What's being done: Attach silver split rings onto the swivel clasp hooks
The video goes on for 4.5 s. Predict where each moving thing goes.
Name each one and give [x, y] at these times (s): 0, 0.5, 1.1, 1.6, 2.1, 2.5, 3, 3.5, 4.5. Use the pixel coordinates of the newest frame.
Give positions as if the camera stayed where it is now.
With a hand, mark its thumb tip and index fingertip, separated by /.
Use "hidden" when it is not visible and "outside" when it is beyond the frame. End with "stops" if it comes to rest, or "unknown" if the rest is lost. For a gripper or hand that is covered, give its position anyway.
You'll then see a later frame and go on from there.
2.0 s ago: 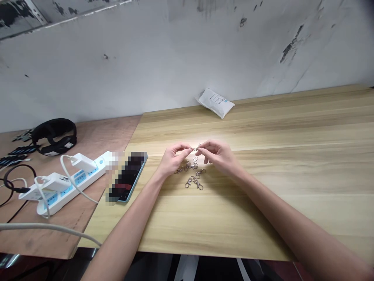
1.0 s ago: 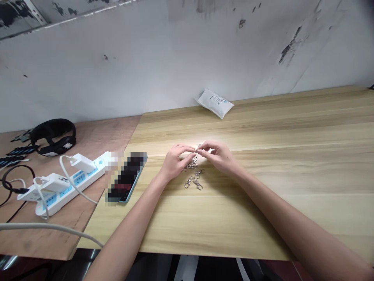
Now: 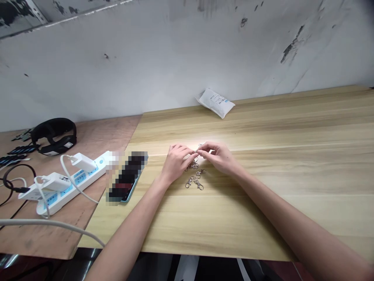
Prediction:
left hand: [198, 155]/[196, 156] [198, 155]/[195, 158] [199, 155]/[195, 159] [198, 155]/[195, 159] [197, 153]/[194, 160] [196, 154]/[199, 150] [193, 151]/[195, 151] [187, 150]/[188, 151] [183, 149]/[181, 151]
right hand: [198, 151]/[197, 154] [198, 151]/[197, 154] [198, 152]/[197, 155] [199, 152]/[198, 155] [198, 153]/[197, 156] [199, 152]/[198, 154] [198, 150]/[197, 153] [204, 149]/[201, 146] [205, 150]/[204, 154]

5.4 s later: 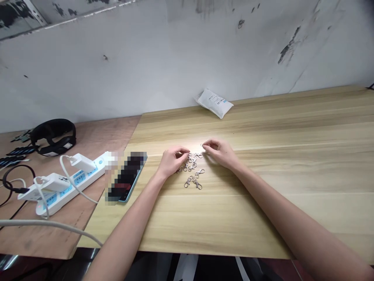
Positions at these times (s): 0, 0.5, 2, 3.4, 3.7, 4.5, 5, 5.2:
silver split ring: [202, 145] [210, 142] [200, 146] [196, 151] stops
left hand: [189, 154]/[191, 154] [184, 150]/[186, 151] [190, 151]/[191, 153] [193, 153]/[193, 153] [194, 153]/[193, 153] stops
right hand: [203, 146]/[202, 148] [215, 135]/[215, 137] [200, 147]/[200, 149] [197, 151]/[197, 154] [197, 153]/[196, 155] stops

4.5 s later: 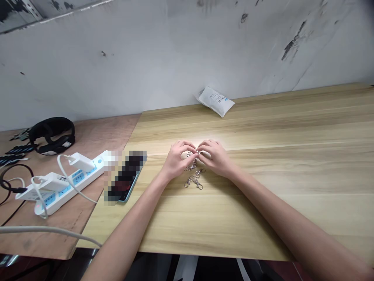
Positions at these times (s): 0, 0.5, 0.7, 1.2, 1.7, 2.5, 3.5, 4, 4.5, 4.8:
silver swivel clasp: hidden hidden hidden hidden hidden hidden hidden hidden [192, 154] [186, 148]
left hand: [198, 155]/[198, 155] [197, 154]/[197, 155] [197, 155]/[197, 155] [196, 154]/[195, 154] [196, 154]/[196, 155] [192, 150]/[192, 152] [195, 150]/[193, 151] [193, 152]/[191, 153] [190, 152]/[190, 153] [184, 146]/[183, 148]
right hand: [197, 154]/[195, 156] [197, 154]/[197, 156] [197, 154]/[197, 156] [197, 155]/[196, 157] [196, 156]/[195, 158] [196, 154]/[196, 158] [197, 150]/[196, 156] [197, 149]/[198, 157] [195, 151]/[199, 161] [201, 145]/[200, 156]

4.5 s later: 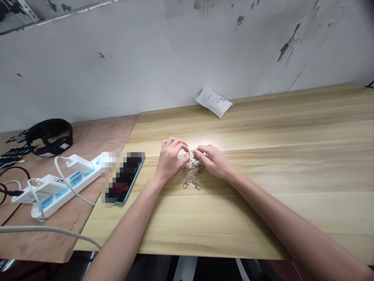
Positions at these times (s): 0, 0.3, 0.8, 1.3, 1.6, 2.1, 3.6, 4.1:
silver swivel clasp: [191, 155] [185, 149] [174, 145] [182, 158] [182, 158] [178, 155] stops
silver swivel clasp with ring: [196, 185] [196, 185] [196, 185] [196, 185] [196, 185] [196, 185] hidden [199, 168]
left hand: [188, 153]/[188, 154] [182, 147]/[181, 148] [173, 141]/[171, 142] [173, 146]/[174, 146] [173, 149]/[174, 151] [178, 152]/[178, 150] stops
right hand: [193, 151]/[197, 162] [199, 146]/[198, 156] [203, 148]/[203, 153] [199, 153]/[199, 157] [194, 159]/[191, 154] [193, 160]/[189, 154] [191, 173]/[193, 172] [209, 172]/[210, 172]

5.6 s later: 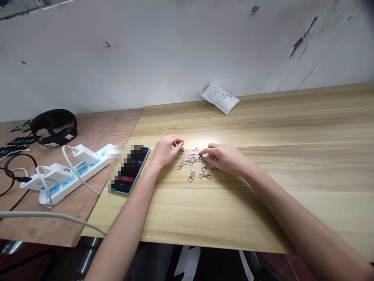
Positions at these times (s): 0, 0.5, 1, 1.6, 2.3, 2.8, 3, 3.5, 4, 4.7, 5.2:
silver swivel clasp: hidden hidden [201, 160] [201, 152] [198, 147] [201, 148] [199, 148] [197, 147] [198, 146] [199, 151] [197, 150]
left hand: [183, 143]/[185, 144] [183, 144]/[185, 145] [189, 144]/[186, 149] [192, 148]/[192, 146] [198, 152]/[194, 151] [199, 151]/[197, 150] [199, 151]/[197, 150] [201, 150]/[197, 147] [199, 148]/[197, 148] [197, 152]/[196, 155] [197, 150]/[196, 153]
right hand: [207, 157]/[201, 155] [206, 166]/[207, 163] [205, 158]/[206, 163] [203, 155]/[202, 155] [201, 147]/[200, 149] [202, 147]/[201, 148] [198, 153]/[195, 151] [199, 152]/[197, 157] [199, 149]/[197, 154] [202, 149]/[201, 160] [198, 153]/[205, 164]

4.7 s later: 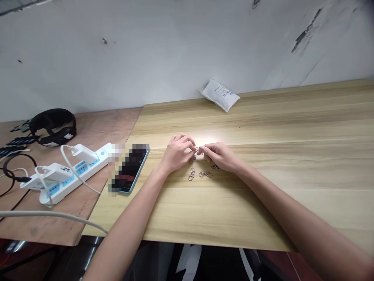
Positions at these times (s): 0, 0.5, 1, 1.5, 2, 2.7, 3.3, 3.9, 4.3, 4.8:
silver swivel clasp: hidden hidden hidden hidden hidden hidden [185, 146] [197, 148] stops
left hand: [195, 150]/[195, 153] [195, 148]/[195, 150] [197, 148]/[199, 149] [191, 145]/[191, 148] [195, 145]/[195, 148] [176, 141]/[177, 144] [187, 146]/[186, 147] [198, 151]/[195, 150] stops
right hand: [200, 147]/[199, 158] [196, 150]/[203, 162] [200, 146]/[201, 155] [198, 150]/[195, 151] [200, 149]/[204, 156] [214, 139]/[212, 140] [211, 139]/[210, 143] [200, 148]/[196, 151] [202, 147]/[199, 148] [202, 147]/[200, 148]

